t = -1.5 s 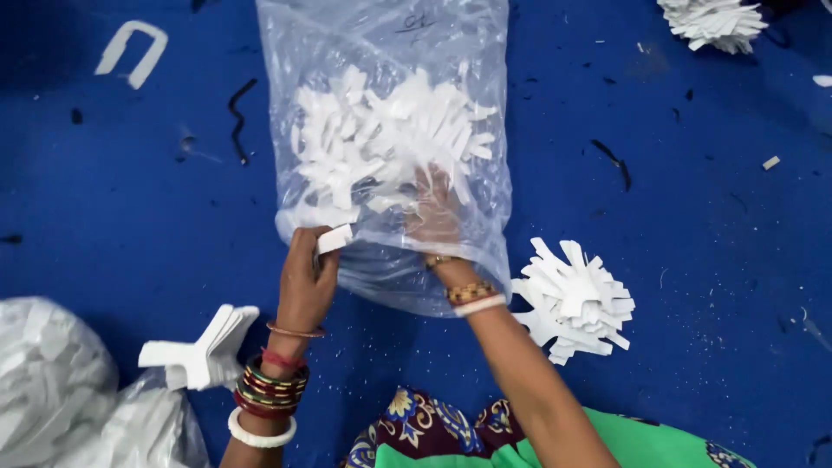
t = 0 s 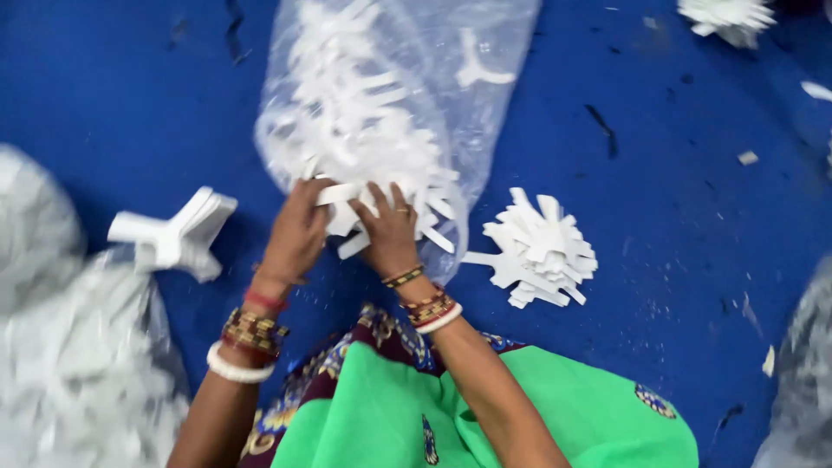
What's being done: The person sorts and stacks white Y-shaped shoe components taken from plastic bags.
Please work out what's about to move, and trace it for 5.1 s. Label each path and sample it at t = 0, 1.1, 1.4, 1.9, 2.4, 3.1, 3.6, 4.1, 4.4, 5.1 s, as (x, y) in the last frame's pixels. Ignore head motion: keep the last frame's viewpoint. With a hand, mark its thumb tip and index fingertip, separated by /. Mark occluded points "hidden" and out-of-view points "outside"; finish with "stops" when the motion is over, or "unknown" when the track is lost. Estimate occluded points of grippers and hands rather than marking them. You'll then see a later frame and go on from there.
open clear plastic bag of white pieces: (383, 117) (308, 168) stops
small stack of white Y-shaped pieces: (335, 195) (250, 244) (243, 261) (268, 269) (253, 271) (273, 272) (290, 263) (282, 273) stops
white Y-shaped piece: hidden hidden (347, 204) (306, 217) (476, 178) (498, 206) (498, 206) (498, 206) (498, 206) hidden
white Y-shaped piece: hidden hidden hidden hidden (377, 204) (392, 201) (302, 256) hidden hidden hidden
white Y-shaped piece: hidden hidden hidden hidden hidden hidden (357, 202) (381, 205) (364, 238) (481, 214)
white Y-shaped piece: hidden hidden hidden hidden hidden hidden (376, 191) (376, 191) (376, 191) (408, 185)
left hand: (323, 202)/(330, 182) (254, 244)/(266, 230) (232, 251)/(253, 236) (240, 257)/(277, 241) (223, 262)/(262, 244) (250, 263)/(285, 247) (277, 259)/(300, 241) (275, 269)/(283, 258) (269, 264)/(288, 254) (265, 266)/(285, 256)
right hand: (371, 235)/(350, 199) (365, 272)/(346, 205) (333, 229)/(333, 204) (329, 216)/(330, 210) (498, 196)/(494, 177) (400, 219)/(407, 202) (304, 272)/(312, 258) (395, 215)/(403, 210) (409, 234)/(393, 229) (395, 197)/(408, 180)

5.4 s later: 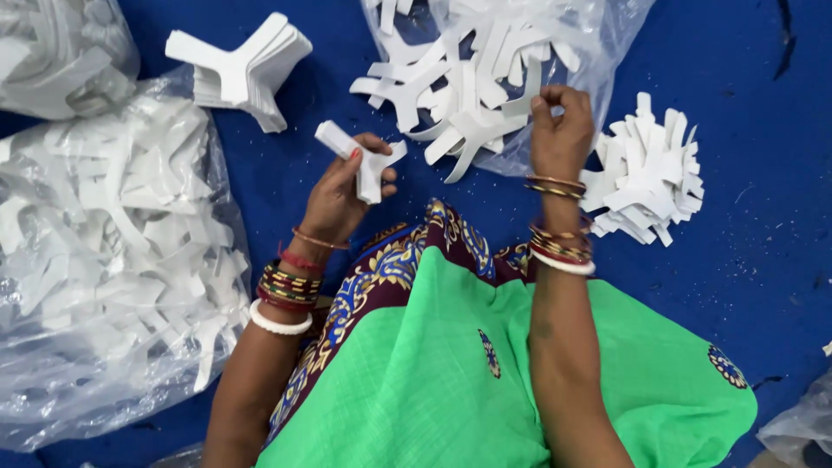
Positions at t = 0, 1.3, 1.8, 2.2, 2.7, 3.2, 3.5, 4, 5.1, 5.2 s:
small stack of white Y-shaped pieces: (367, 160) (376, 168) (369, 164) (369, 162) (373, 167) (364, 168) (369, 168) (370, 166) (362, 170) (339, 170)
white Y-shaped piece: (526, 101) (377, 165) hidden hidden hidden hidden hidden hidden hidden hidden
white Y-shaped piece: hidden (519, 87) (529, 86) (540, 95) (385, 159) hidden hidden hidden hidden hidden
white Y-shaped piece: (477, 131) (477, 131) (477, 131) (477, 131) (477, 131) (476, 138) (710, 96) (669, 171) hidden hidden
white Y-shaped piece: hidden hidden hidden hidden hidden (480, 114) (480, 114) (480, 114) (655, 139) (695, 137)
left hand: (354, 148)/(379, 144) (370, 165)/(382, 149) (363, 161)/(375, 144) (365, 159)/(374, 148) (369, 161)/(379, 140) (372, 171)/(372, 153) (364, 163)/(371, 152) (367, 164)/(374, 151) (357, 164)/(363, 153) (330, 167)/(337, 153)
right hand: (541, 96)/(551, 90) (511, 106)/(532, 108) (525, 107)/(546, 95) (552, 110)/(552, 111) (391, 171)/(398, 169) (482, 146)/(490, 135) (700, 114)/(720, 124) (552, 129)/(554, 112) (663, 160)/(672, 149) (700, 156)/(709, 147)

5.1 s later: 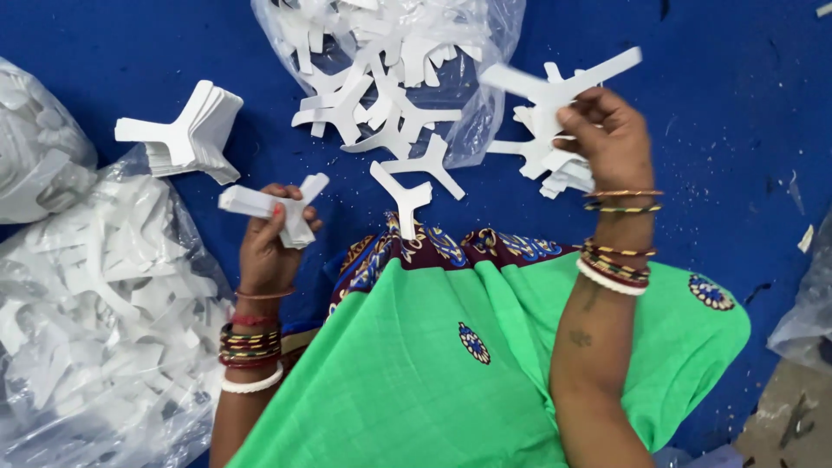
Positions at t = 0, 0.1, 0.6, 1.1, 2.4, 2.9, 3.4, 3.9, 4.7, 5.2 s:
small stack of white Y-shaped pieces: (286, 209) (261, 216) (111, 323) (185, 215) hidden (362, 228) (404, 233) (369, 238) (380, 230) (380, 235)
white Y-shaped piece: (554, 96) (594, 82) hidden hidden hidden hidden hidden hidden hidden hidden
white Y-shaped piece: (406, 199) (406, 199) (406, 199) (406, 199) (439, 177) (420, 211) (406, 216) hidden hidden hidden
white Y-shaped piece: (432, 162) (432, 162) (432, 162) (432, 162) (432, 162) (432, 162) (432, 162) (489, 212) (440, 205) (414, 226)
left hand: (279, 206)/(282, 193) (250, 217)/(254, 201) (97, 339)/(101, 306) (201, 237)/(207, 225) (141, 304)/(128, 299) (359, 220)/(373, 207) (397, 227)/(410, 209) (375, 239)/(369, 224) (396, 236)/(398, 202) (383, 229)/(412, 218)
right hand: (561, 113)/(568, 101) (600, 98)/(607, 87) (652, 20)/outside (516, 275)/(501, 249) (460, 179)/(462, 183) (437, 218)/(433, 204) (457, 226)/(459, 217) (517, 212)/(517, 209) (465, 228)/(455, 211) (430, 240)/(436, 215)

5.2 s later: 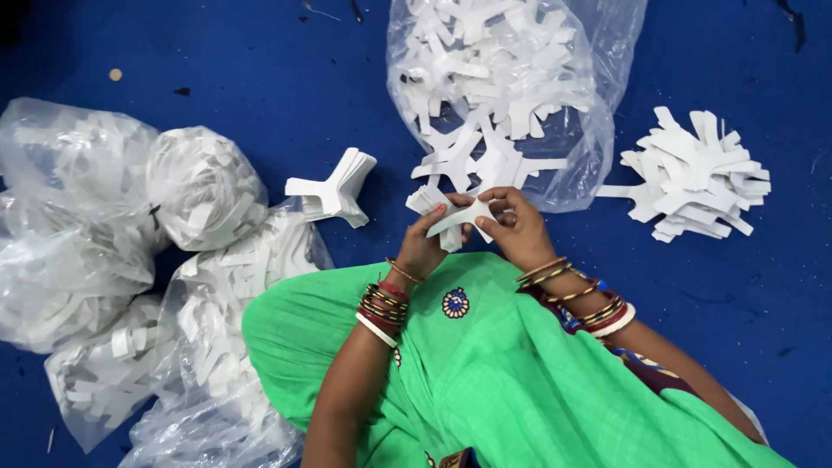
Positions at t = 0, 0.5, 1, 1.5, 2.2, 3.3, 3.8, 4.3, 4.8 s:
small stack of white Y-shaped pieces: (439, 213) (417, 205) (414, 206) (423, 204) (419, 206) (425, 207) (417, 203) (429, 205) (428, 206)
white Y-shaped piece: (471, 214) (708, 188) (700, 177) hidden hidden hidden hidden hidden hidden
white Y-shaped piece: hidden (503, 198) (498, 194) (708, 184) (715, 174) hidden hidden hidden hidden
white Y-shaped piece: hidden hidden hidden (506, 188) (580, 163) (708, 176) hidden hidden hidden
white Y-shaped piece: hidden hidden hidden hidden (506, 190) (502, 195) (524, 178) (436, 201) hidden
white Y-shaped piece: hidden hidden hidden hidden (513, 160) (513, 160) (513, 160) (515, 168) (485, 196)
left hand: (441, 206)/(465, 201) (404, 190)/(428, 188) (400, 192)/(425, 190) (409, 190)/(434, 186) (405, 193)/(430, 191) (416, 192)/(433, 190) (410, 191)/(427, 187) (424, 198)/(436, 189) (431, 204)/(440, 188)
right hand: (481, 220)/(486, 199) (666, 203)/(703, 182) (499, 207)/(496, 194) (683, 197)/(730, 181) (576, 165)/(581, 152) (497, 200)/(501, 181) (536, 181)/(540, 175) (502, 179)/(518, 163) (495, 192)/(494, 187)

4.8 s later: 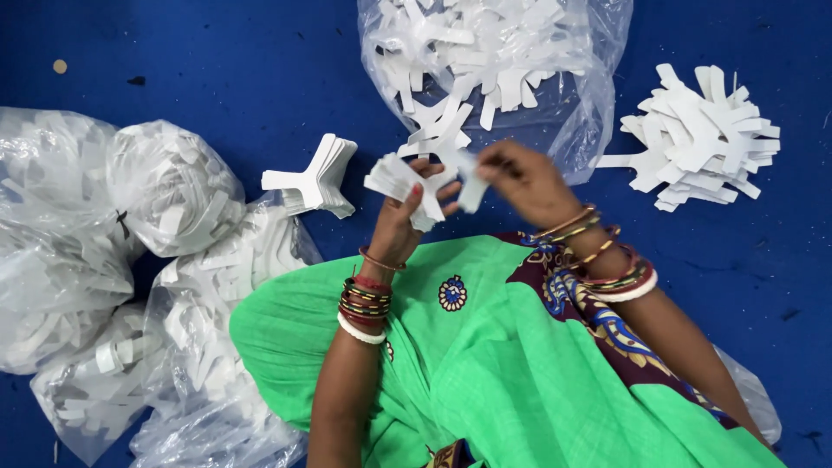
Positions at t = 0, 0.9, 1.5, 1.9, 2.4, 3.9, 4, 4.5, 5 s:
small stack of white Y-shaped pieces: (413, 190) (398, 194) (404, 194) (391, 186) (400, 185) (408, 196) (410, 192) (403, 188) (402, 187)
white Y-shaped piece: (471, 178) (406, 191) hidden hidden hidden hidden hidden hidden hidden
white Y-shaped piece: (445, 135) (521, 147) (705, 138) hidden hidden hidden hidden hidden hidden
white Y-shaped piece: hidden (463, 132) (468, 138) (470, 137) (436, 155) (415, 196) hidden hidden hidden
white Y-shaped piece: hidden (443, 128) (443, 128) (443, 128) (443, 128) (416, 194) hidden hidden hidden
loose bunch of white Y-shaped pieces: hidden hidden hidden hidden hidden (507, 70) (507, 70) (520, 113) (510, 125)
left hand: (417, 188)/(425, 171) (403, 188)/(407, 173) (400, 186)/(406, 172) (387, 179)/(393, 168) (393, 175)/(401, 157) (409, 187)/(420, 178) (411, 183)/(416, 181) (403, 176)/(410, 175) (405, 178)/(411, 174)
right hand: (482, 173)/(481, 167) (524, 155)/(525, 147) (461, 157)/(472, 142) (481, 142)/(485, 147) (452, 169)/(451, 171) (442, 213)/(429, 200) (460, 178)/(456, 167) (506, 169)/(510, 143) (512, 176)/(507, 165)

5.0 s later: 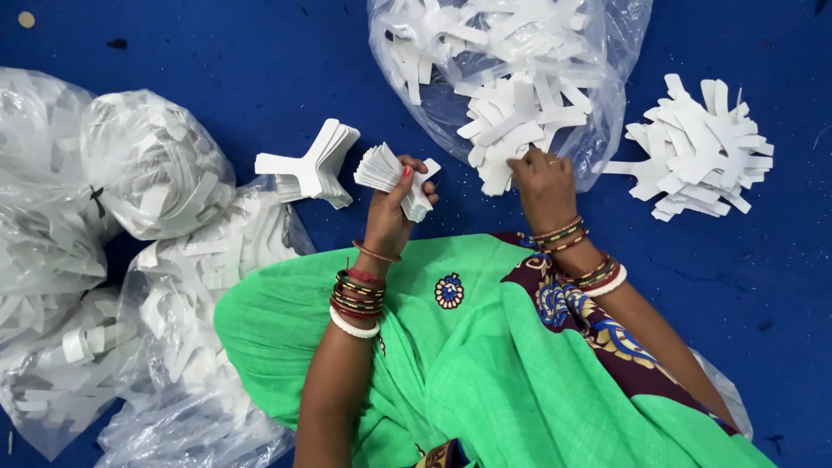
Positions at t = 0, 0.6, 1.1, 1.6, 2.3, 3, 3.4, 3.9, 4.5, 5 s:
small stack of white Y-shaped pieces: (404, 179) (409, 180) (409, 177) (410, 183) (423, 192) (426, 185) (415, 182) stops
white Y-shaped piece: (497, 169) (494, 194) (493, 187) (488, 191) (466, 180) (433, 188) hidden hidden hidden hidden
white Y-shaped piece: (510, 159) (510, 185) (693, 149) (699, 144) hidden hidden hidden hidden hidden hidden
white Y-shaped piece: hidden hidden hidden hidden hidden (562, 118) (690, 130) (708, 139) hidden hidden
white Y-shaped piece: hidden hidden hidden hidden hidden hidden (559, 114) (574, 110) (698, 130) (703, 130)
white Y-shaped piece: hidden hidden hidden hidden hidden hidden hidden hidden (513, 151) (523, 184)
left hand: (408, 170)/(414, 167) (413, 171)/(423, 168) (414, 166)/(423, 162) (413, 171)/(422, 166) (435, 187)/(450, 156) (428, 182)/(440, 172) (415, 175)/(426, 163) stops
right hand: (513, 175)/(509, 164) (526, 186)/(521, 178) (685, 155)/(679, 140) (487, 197)/(488, 190) (482, 177)/(486, 169) (572, 126)/(571, 111) (722, 129)/(732, 118) (553, 146)/(554, 122) (682, 142)/(695, 143) (537, 186)/(553, 177)

